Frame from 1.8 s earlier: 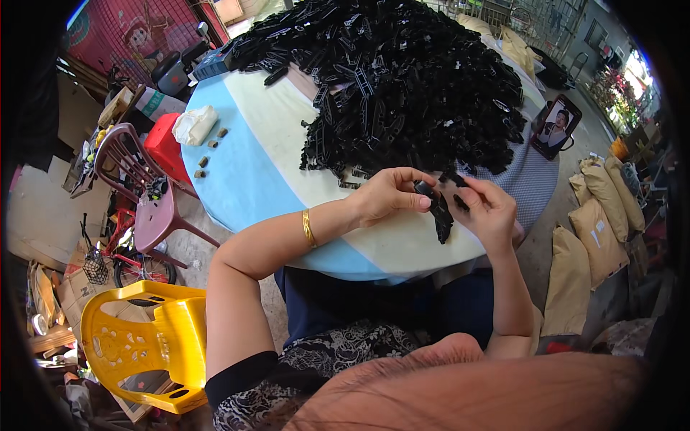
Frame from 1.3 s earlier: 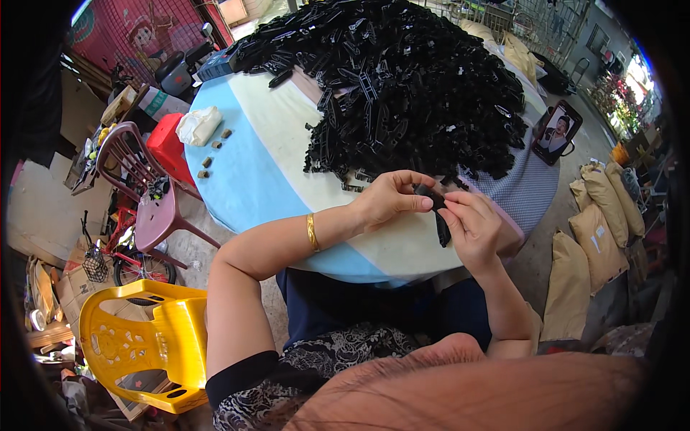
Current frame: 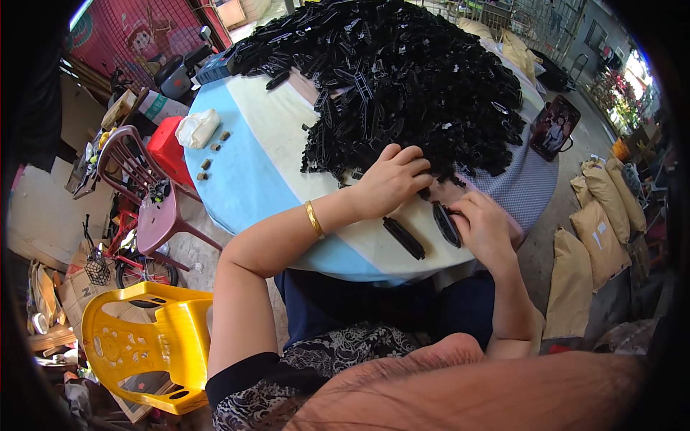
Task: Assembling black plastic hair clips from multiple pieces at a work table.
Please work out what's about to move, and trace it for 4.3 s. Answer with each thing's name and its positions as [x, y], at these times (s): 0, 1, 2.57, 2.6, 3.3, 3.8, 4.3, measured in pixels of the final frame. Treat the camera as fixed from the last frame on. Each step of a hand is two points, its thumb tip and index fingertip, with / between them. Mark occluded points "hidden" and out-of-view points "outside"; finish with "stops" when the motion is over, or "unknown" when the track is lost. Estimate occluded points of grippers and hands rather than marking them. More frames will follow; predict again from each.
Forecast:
black plastic hair clip: hidden [429, 187] [414, 232] [419, 233] [413, 232] stops
left hand: [410, 189]/[430, 179] [425, 188]/[434, 175] [419, 242]/[427, 223] [419, 247]/[427, 225] [396, 178]/[405, 155] [393, 169]/[407, 152] [404, 152]/[397, 134]
right hand: [455, 215]/[455, 206] [453, 200]/[454, 196] [480, 367]/[498, 362] [490, 411]/[503, 420] outside outside outside

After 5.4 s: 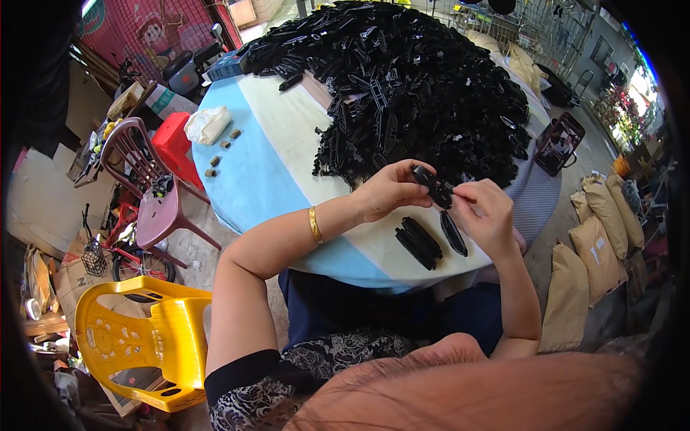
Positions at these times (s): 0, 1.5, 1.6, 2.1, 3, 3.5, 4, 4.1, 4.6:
black plastic hair clip: [432, 186] [439, 206] [441, 206] [426, 233] stops
black plastic hair clip: hidden hidden hidden hidden [431, 180] [430, 191] [430, 223] stops
left hand: [423, 189]/[433, 173] [425, 218]/[443, 194] [425, 223]/[442, 194] [388, 187]/[396, 177] [425, 184]/[430, 172] [430, 200]/[430, 178] [366, 130]/[357, 115] [366, 123]/[359, 111] [429, 195]/[434, 186]
right hand: [459, 195]/[461, 187] [442, 212]/[446, 192] [444, 211]/[448, 195] [447, 190]/[452, 179] [445, 190]/[448, 185] [433, 206]/[435, 190] [451, 180]/[456, 170] [451, 180]/[456, 169] [443, 190]/[454, 182]

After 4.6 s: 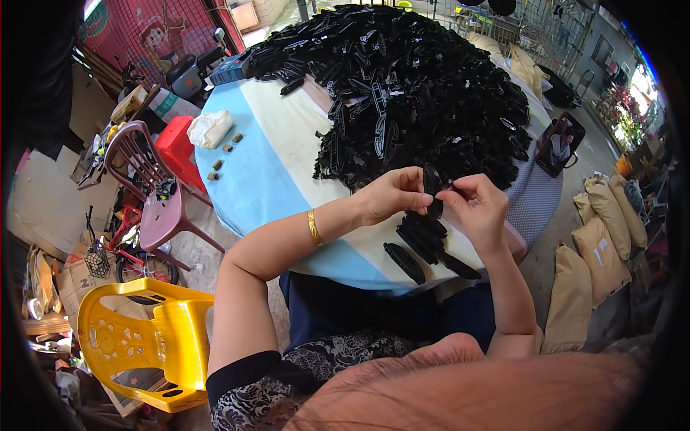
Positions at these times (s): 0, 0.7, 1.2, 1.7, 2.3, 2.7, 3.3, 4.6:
black plastic hair clip: [432, 190] [427, 184] [422, 200] [435, 201] [431, 217] stops
black plastic hair clip: hidden hidden hidden hidden hidden [387, 138] [423, 181] [436, 202]
left hand: [428, 197]/[433, 188] [424, 178]/[434, 175] [429, 200]/[433, 204] [429, 218]/[436, 195] [379, 153]/[376, 135] [372, 144]/[372, 139] [427, 193]/[427, 169] [422, 216]/[439, 192]
right hand: [442, 192]/[453, 184] [456, 192]/[453, 183] [443, 213]/[438, 202] [440, 210]/[445, 192] [441, 192]/[442, 185] [450, 188]/[452, 177] [441, 188]/[445, 183] [439, 212]/[441, 190]

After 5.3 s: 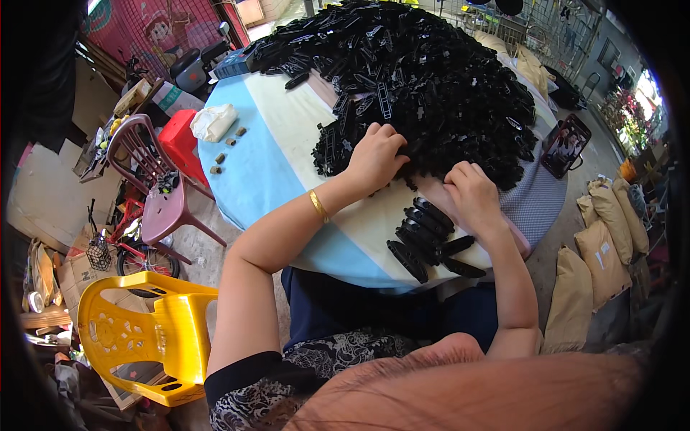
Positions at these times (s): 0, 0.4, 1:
black plastic hair clip: hidden [425, 165] [433, 183]
left hand: [405, 159]/[402, 142] [423, 163]/[422, 143] [431, 185]/[428, 168]

